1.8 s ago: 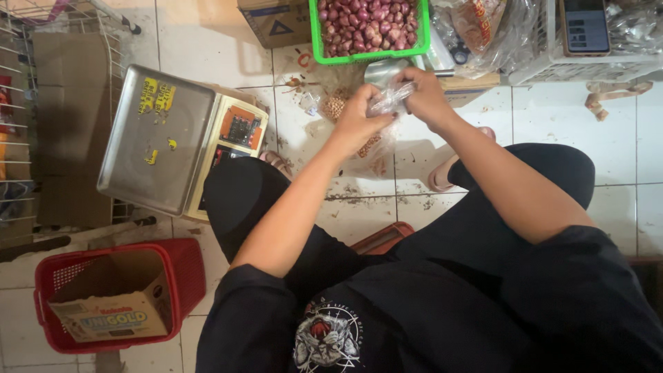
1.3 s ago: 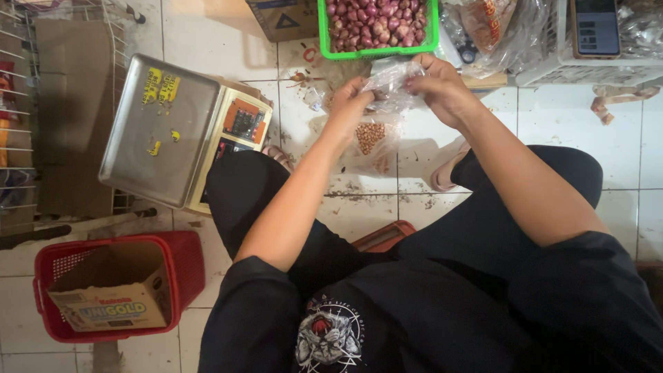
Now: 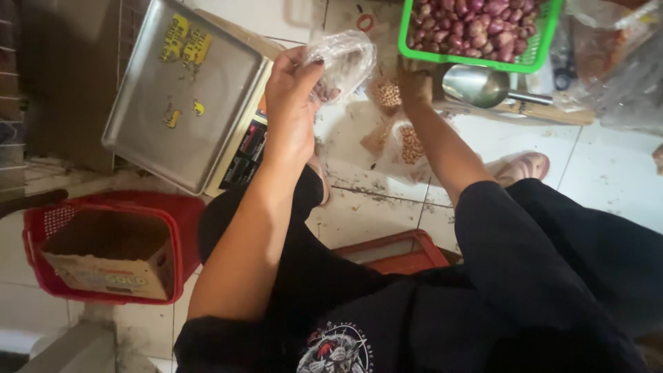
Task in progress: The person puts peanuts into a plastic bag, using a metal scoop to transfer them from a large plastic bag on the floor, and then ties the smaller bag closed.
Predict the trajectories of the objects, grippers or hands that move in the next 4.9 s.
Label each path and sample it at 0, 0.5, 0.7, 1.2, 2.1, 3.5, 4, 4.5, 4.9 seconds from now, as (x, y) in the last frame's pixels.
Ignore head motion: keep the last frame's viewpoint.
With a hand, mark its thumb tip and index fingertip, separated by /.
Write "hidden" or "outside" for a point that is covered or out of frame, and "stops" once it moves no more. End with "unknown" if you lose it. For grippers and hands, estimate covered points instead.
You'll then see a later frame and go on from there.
small clear plastic bag: (342, 64) (353, 66) (356, 68) (367, 84) (377, 82) (391, 154) (380, 134) (378, 136) (383, 142)
metal scoop: (479, 86) (479, 86) (479, 86) (479, 86) (484, 99) (440, 171) (425, 166) (426, 164) (436, 166)
left hand: (318, 65)/(312, 50) (329, 63)/(329, 51) (334, 66)/(333, 51) (347, 74)/(344, 62) (360, 73)/(357, 58) (378, 149)/(374, 135) (371, 134)/(366, 122) (373, 133)/(368, 121) (379, 132)/(374, 120)
right hand: (407, 76)/(401, 52) (388, 94)/(388, 91) (385, 105)/(384, 104) (373, 125)/(377, 120) (500, 115)/(504, 95) (454, 175)/(456, 170) (426, 163)/(431, 177) (426, 162)/(418, 174) (437, 162)/(435, 172)

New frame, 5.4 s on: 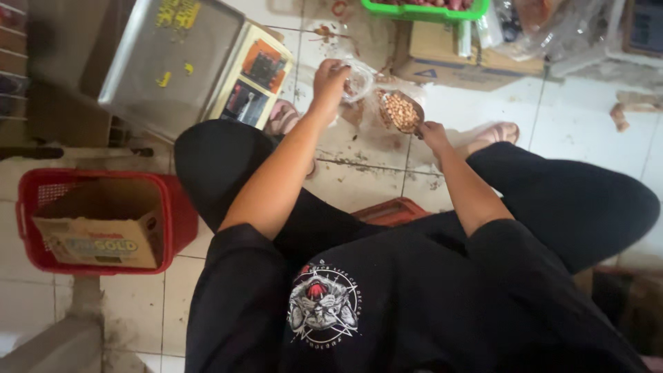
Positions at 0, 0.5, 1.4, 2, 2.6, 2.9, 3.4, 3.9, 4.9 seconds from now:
small clear plastic bag: (355, 81) (357, 83) (365, 84) (351, 90) (348, 86) (348, 88) (349, 93) (355, 97) (379, 97)
metal scoop: (403, 112) (408, 98) (386, 71) (401, 118) (390, 116) (390, 109) (390, 110) (396, 112) (395, 76)
left hand: (347, 68)/(345, 64) (353, 65)/(350, 63) (364, 63)/(370, 61) (342, 66)/(337, 64) (341, 75)/(335, 71) (336, 78)/(335, 81) (341, 78)/(340, 79) (351, 72)/(349, 72) (374, 65)/(380, 58)
right hand: (413, 118)/(410, 127) (430, 109)/(429, 116) (411, 55)/(420, 50) (414, 122)/(423, 120) (392, 130)/(396, 136) (392, 117)/(390, 124) (399, 121)/(396, 127) (410, 120)/(406, 129) (411, 66)/(426, 55)

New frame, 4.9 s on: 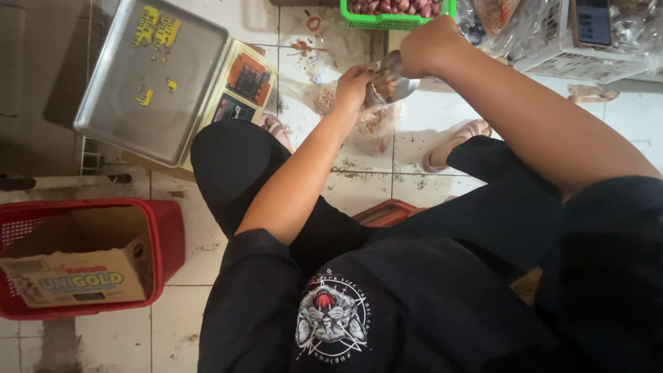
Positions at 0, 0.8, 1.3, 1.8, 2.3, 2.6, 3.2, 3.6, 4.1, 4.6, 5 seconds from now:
small clear plastic bag: (375, 104) (348, 100) (344, 92) (344, 93) (343, 101) (343, 105) (364, 106) (362, 103) (352, 100) (342, 92) (339, 90)
metal scoop: (394, 80) (387, 127) (381, 128) (374, 117) (381, 122) (388, 115) (396, 82) (382, 74) (409, 95) (384, 123) (373, 121)
left hand: (369, 73)/(373, 66) (342, 78)/(344, 71) (335, 81)/(335, 74) (337, 86)/(337, 78) (336, 89)/(336, 81) (338, 83)/(339, 75) (369, 75)/(373, 63) (365, 73)/(369, 55) (351, 68)/(349, 51) (337, 76)/(334, 60) (338, 81)/(333, 64)
right hand: (409, 69)/(422, 59) (397, 131)/(409, 135) (383, 133)/(390, 144) (380, 126)/(378, 132) (387, 134)/(383, 138) (401, 125)/(396, 129) (418, 76)/(429, 82) (400, 56)/(403, 53) (431, 88)/(442, 79) (393, 126)/(402, 127) (377, 123)/(381, 136)

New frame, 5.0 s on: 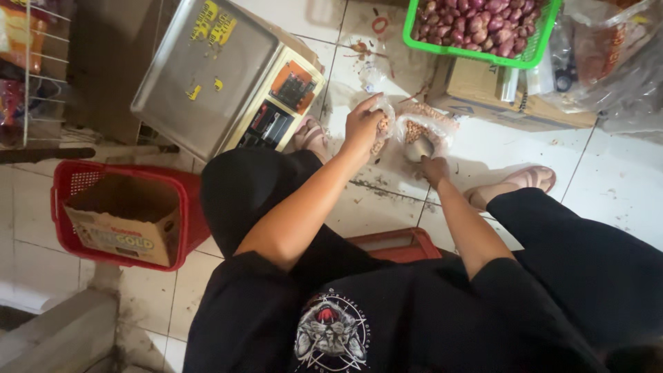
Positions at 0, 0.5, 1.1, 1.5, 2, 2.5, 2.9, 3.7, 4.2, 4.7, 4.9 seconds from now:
small clear plastic bag: (382, 124) (385, 131) (387, 133) (387, 138) (386, 138) (366, 119) (356, 124) (352, 113) (407, 137) (399, 122) (398, 127)
metal scoop: (417, 149) (425, 148) (432, 149) (437, 125) (430, 114) (429, 154) (412, 144) (410, 147) (414, 158) stops
left hand: (383, 116)/(383, 96) (382, 122)/(382, 104) (390, 111)/(390, 92) (396, 112)/(400, 92) (389, 109)/(395, 84) (367, 95)/(368, 70) (347, 108)/(348, 82) (347, 95)/(351, 75) (397, 116)/(407, 104) (389, 104)/(393, 97) (386, 103)/(390, 98)
right hand: (420, 153)/(422, 166) (426, 157)/(423, 161) (452, 160)/(446, 163) (468, 122)/(472, 129) (464, 108)/(483, 101) (441, 168)/(450, 169) (409, 177)/(419, 157) (402, 141)/(414, 123) (421, 120)/(421, 116) (426, 118)/(426, 113) (427, 103)/(424, 96)

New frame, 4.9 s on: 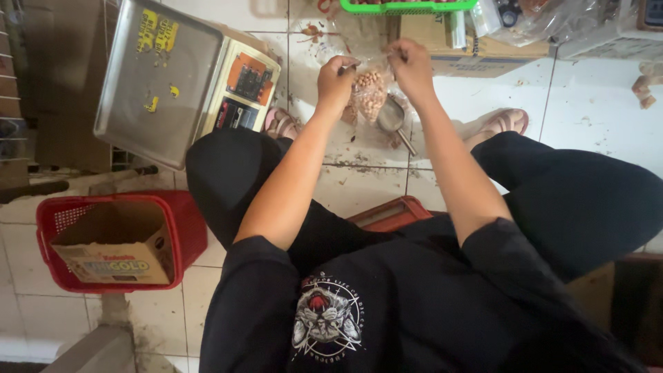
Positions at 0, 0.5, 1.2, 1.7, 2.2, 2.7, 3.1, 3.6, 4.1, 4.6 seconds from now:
small clear plastic bag: (369, 89) (357, 75) (351, 75) (344, 80) stops
small clear plastic bag: hidden hidden hidden (484, 29) (496, 14) (501, 4) (434, 68) (418, 72) (438, 35) (457, 29)
left hand: (352, 69)/(355, 63) (351, 93)/(353, 88) (350, 95)/(347, 86) (356, 84)/(361, 81) (353, 63)/(359, 59) (397, 62)/(402, 53) (425, 74)/(414, 37) (361, 34)/(360, 38) (344, 25)/(340, 17) (347, 23)/(345, 35)
right hand: (391, 58)/(386, 52) (367, 63)/(361, 59) (469, 35)/(475, 20) (477, 35)/(479, 31) outside outside (461, 28)/(464, 39) (503, 42)/(502, 41) outside outside

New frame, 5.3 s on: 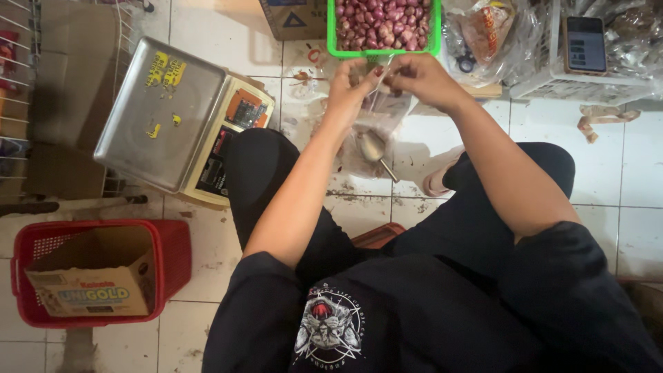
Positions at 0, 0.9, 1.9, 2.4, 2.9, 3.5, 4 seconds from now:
small clear plastic bag: (381, 95) (375, 108) (387, 106) (396, 108) (388, 94) (386, 98) (390, 74)
left hand: (376, 74)/(368, 66) (374, 84)/(382, 80) (379, 92)/(388, 94) (374, 78)/(385, 91) (381, 86)/(378, 89) (374, 81)/(367, 85) (373, 93)/(366, 77)
right hand: (388, 82)/(385, 78) (368, 105)/(377, 106) (373, 76)/(384, 82) (397, 60)/(411, 71) (393, 71)/(406, 68) (397, 90)/(403, 88) (406, 77)/(404, 79)

